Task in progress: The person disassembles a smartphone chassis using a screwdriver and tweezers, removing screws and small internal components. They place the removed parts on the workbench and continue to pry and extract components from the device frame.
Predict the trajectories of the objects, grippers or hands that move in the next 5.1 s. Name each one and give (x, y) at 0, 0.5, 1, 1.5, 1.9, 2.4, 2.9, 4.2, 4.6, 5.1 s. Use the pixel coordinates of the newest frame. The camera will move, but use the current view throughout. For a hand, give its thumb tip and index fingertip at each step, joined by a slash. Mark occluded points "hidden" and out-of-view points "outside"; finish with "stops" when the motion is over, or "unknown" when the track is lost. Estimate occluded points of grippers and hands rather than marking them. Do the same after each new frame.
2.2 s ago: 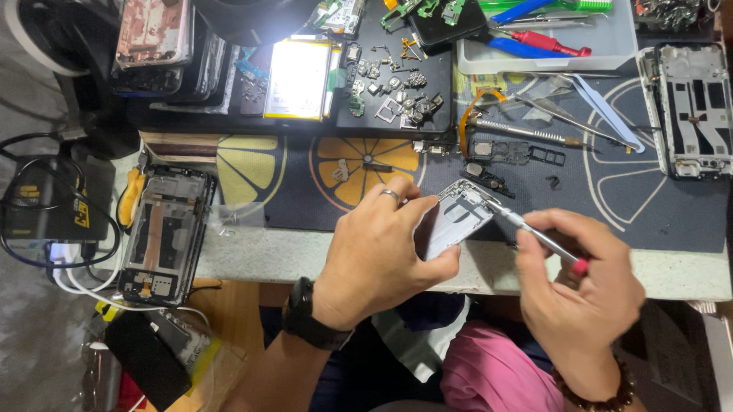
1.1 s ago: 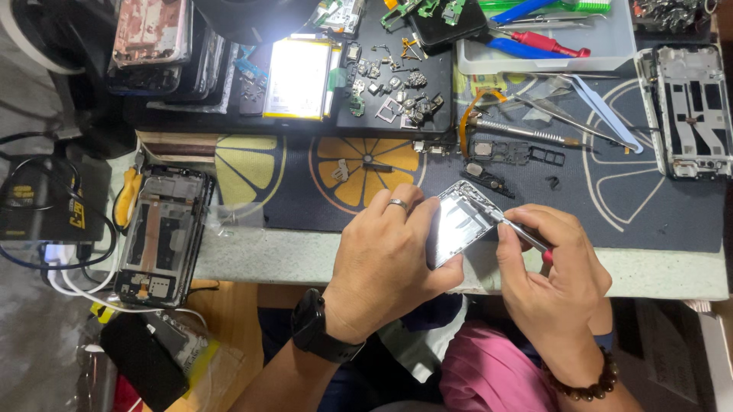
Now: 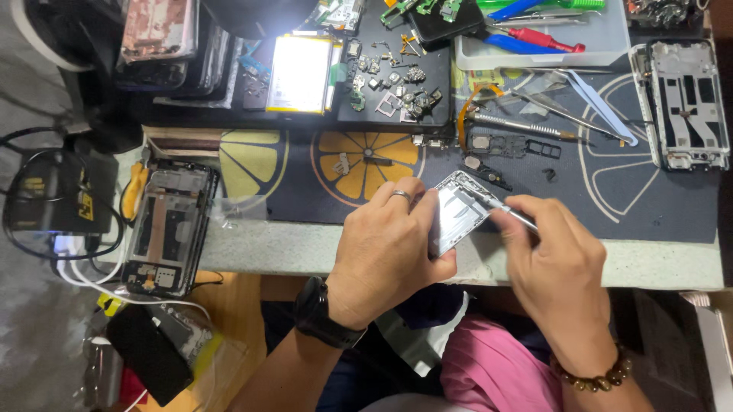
silver smartphone chassis: (454, 215) (453, 217) (452, 218) (452, 219) (450, 218) (443, 228) stops
silver screwdriver with red cap: (517, 215) (514, 217) (515, 220) (516, 219) (517, 216) (525, 208) (522, 215) (546, 205) stops
left hand: (448, 253)/(432, 203) (447, 251)/(433, 197) (444, 250)/(433, 196) (447, 254)/(432, 192) (449, 253)/(435, 194) (435, 207)/(433, 182) (437, 197)/(437, 193) (429, 214)/(436, 202) stops
right hand: (497, 210)/(507, 202) (500, 214)/(506, 197) (502, 215)/(509, 203) (501, 214)/(509, 199) (505, 211)/(511, 197) (520, 213)/(530, 206) (516, 220)/(526, 211) (540, 204)/(552, 204) (534, 205)/(546, 196) (630, 123)/(633, 121)

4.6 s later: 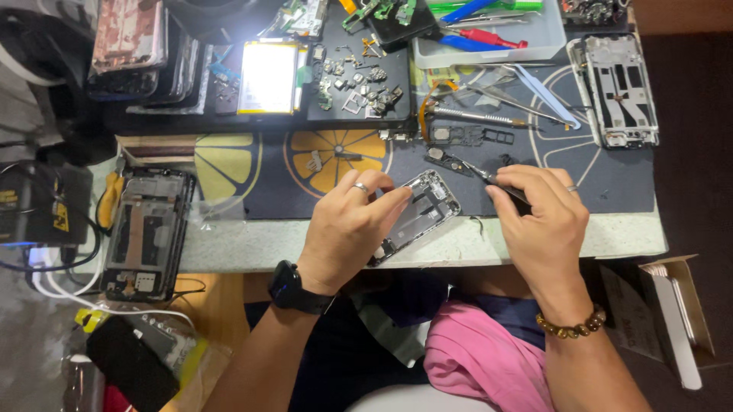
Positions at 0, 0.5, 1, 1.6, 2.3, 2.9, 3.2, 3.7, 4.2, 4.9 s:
light blue tweezers: (546, 95) (546, 95) (547, 79) (454, 168) (446, 169) (441, 169) (442, 168) (449, 166) (448, 169) (446, 173)
right hand: (492, 187)/(501, 177) (565, 107)/(568, 105) (556, 86)/(551, 72) (468, 180)/(452, 164) (472, 183)/(451, 169) (470, 182)/(447, 170) (467, 177)/(447, 165) (468, 164)/(456, 155) (465, 180)/(453, 166) (466, 180)/(453, 168)

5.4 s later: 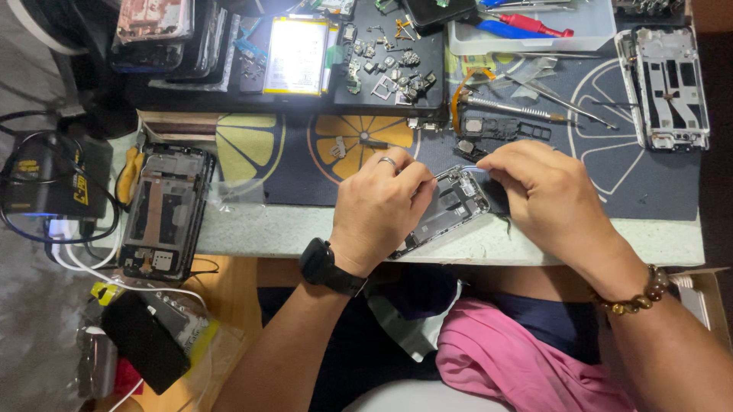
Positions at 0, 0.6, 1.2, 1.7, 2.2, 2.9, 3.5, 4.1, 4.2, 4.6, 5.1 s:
light blue tweezers: (483, 171) (484, 172) (497, 172) (470, 199) (458, 201) (489, 205) (484, 191) (473, 180) stops
left hand: (434, 182)/(424, 182) (433, 184)/(424, 186) (428, 188)/(419, 194) (431, 195)/(422, 203) (427, 191)/(424, 187) (421, 200)/(423, 185) stops
right hand: (495, 174)/(485, 162) (498, 174)/(485, 162) (513, 185)/(502, 170) (479, 224)/(472, 203) (466, 233)/(457, 205) (482, 201)/(484, 186) (478, 192)/(479, 177) (483, 185)/(475, 172) stops

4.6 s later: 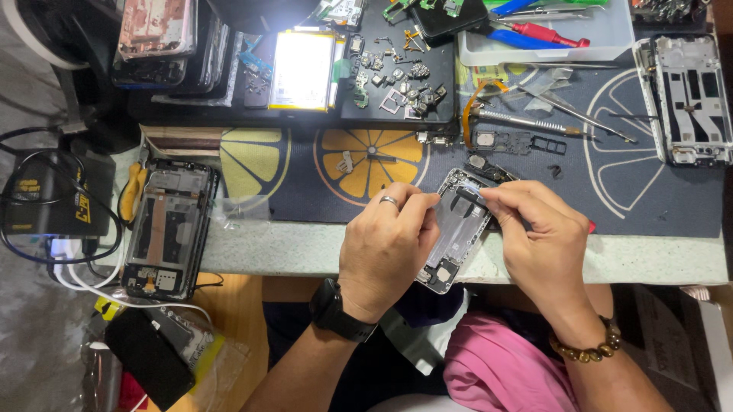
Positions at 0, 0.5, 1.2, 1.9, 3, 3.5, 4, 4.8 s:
light blue tweezers: (486, 196) (488, 197) (489, 213) (484, 204) (488, 213) (485, 211) stops
right hand: (494, 200)/(488, 190) (494, 199)/(487, 188) (483, 214)/(485, 199) (488, 207)/(486, 195) (486, 217)/(488, 199) (482, 214)/(484, 199) (485, 206)/(485, 195) (486, 207)/(485, 195)

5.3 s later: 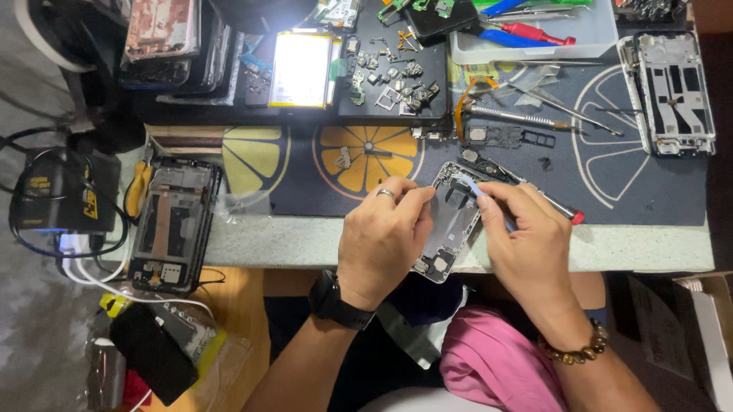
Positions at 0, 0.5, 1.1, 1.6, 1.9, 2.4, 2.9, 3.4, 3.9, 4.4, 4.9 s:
silver smartphone chassis: (447, 222) (435, 212) (431, 217) stops
light blue tweezers: (488, 201) (582, 173) (575, 184) hidden hidden hidden hidden hidden hidden hidden hidden
left hand: (427, 207)/(429, 192) (439, 226)/(424, 189) (426, 247)/(430, 211) stops
right hand: (483, 200)/(483, 184) (582, 178)/(590, 162) (575, 184)/(585, 165) (473, 205)/(468, 196) (468, 201)/(466, 193) (465, 197)/(462, 188) (477, 207)/(468, 194) (468, 200)/(461, 189) (469, 198)/(467, 189) (469, 196)/(467, 187) (468, 211)/(463, 192)

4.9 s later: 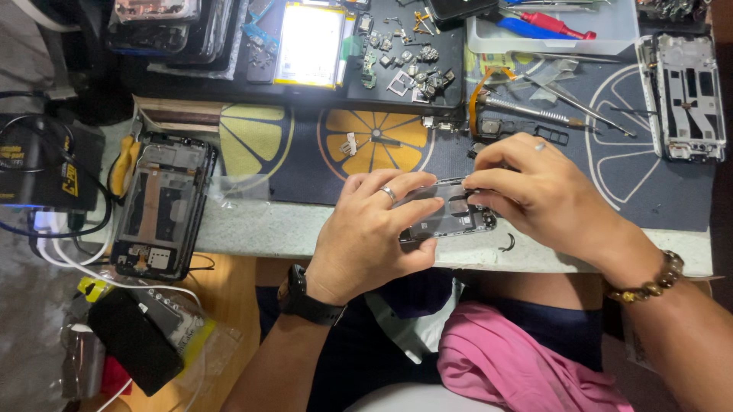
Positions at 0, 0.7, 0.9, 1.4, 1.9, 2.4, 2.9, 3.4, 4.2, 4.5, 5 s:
right hand: (475, 203)/(471, 183) (477, 197)/(473, 182) (474, 194)/(470, 180) (475, 189)/(476, 178) (473, 195)/(473, 180) (498, 189)/(497, 171) (473, 183)/(476, 175) (474, 185)/(478, 177) (471, 188)/(482, 182) (471, 186)/(478, 179) (464, 205)/(465, 180)

